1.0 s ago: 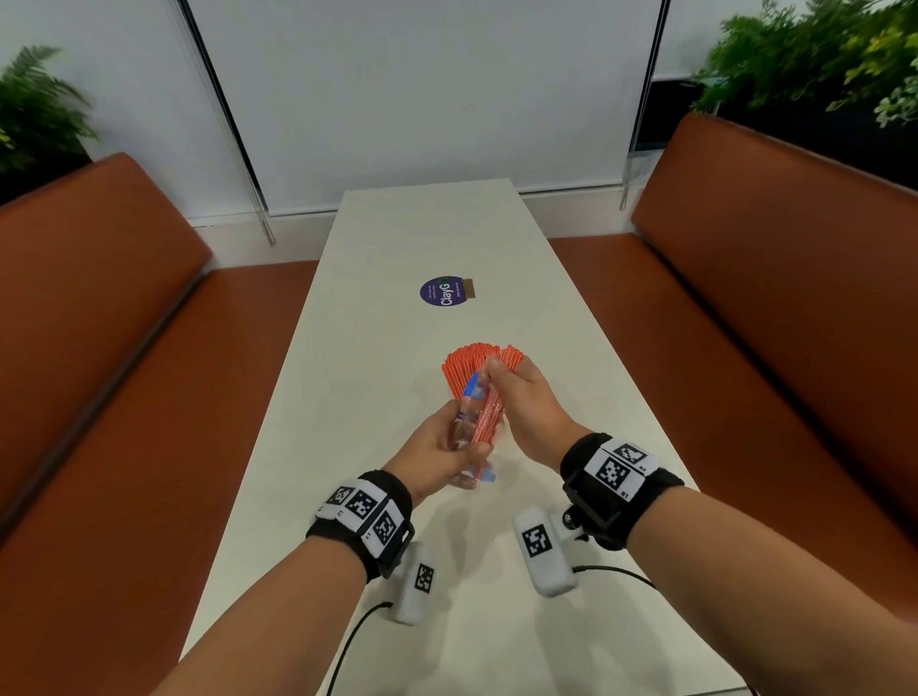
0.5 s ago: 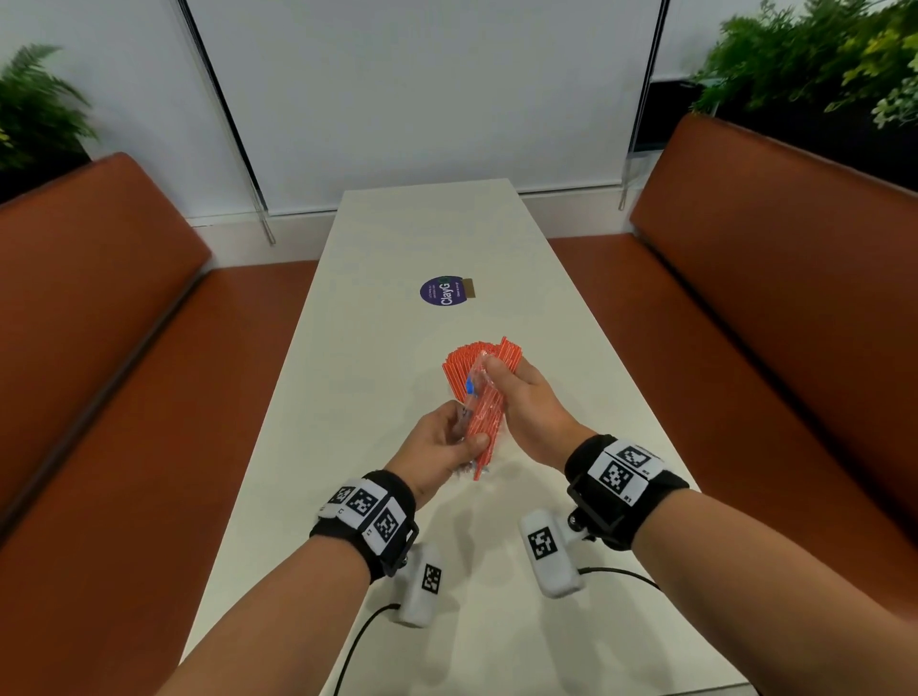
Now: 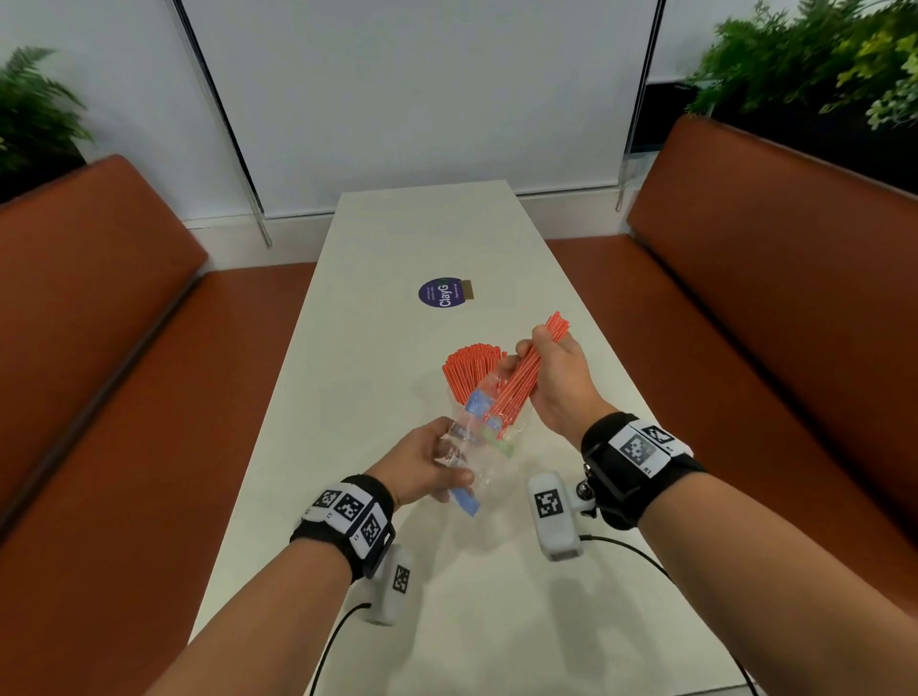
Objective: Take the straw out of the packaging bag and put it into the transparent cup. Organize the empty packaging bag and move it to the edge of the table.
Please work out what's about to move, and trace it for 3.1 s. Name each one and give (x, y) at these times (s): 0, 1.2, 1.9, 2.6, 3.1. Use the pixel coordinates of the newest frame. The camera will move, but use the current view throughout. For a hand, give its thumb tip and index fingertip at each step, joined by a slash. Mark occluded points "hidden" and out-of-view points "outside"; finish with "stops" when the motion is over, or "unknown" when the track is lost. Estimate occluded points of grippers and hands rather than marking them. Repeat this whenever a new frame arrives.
bunch of red straws: (526, 373) (496, 366) hidden hidden hidden
clear plastic packaging bag: (470, 446) (493, 509) stops
left hand: (475, 477)/(473, 443) (513, 413)/(469, 372) (515, 421)/(485, 376) (512, 421)/(469, 374) (516, 416)/(466, 376)
right hand: (539, 328)/(533, 333) (485, 350)/(490, 343) (464, 368)/(463, 335) (462, 367)/(473, 335) (478, 358)/(489, 319)

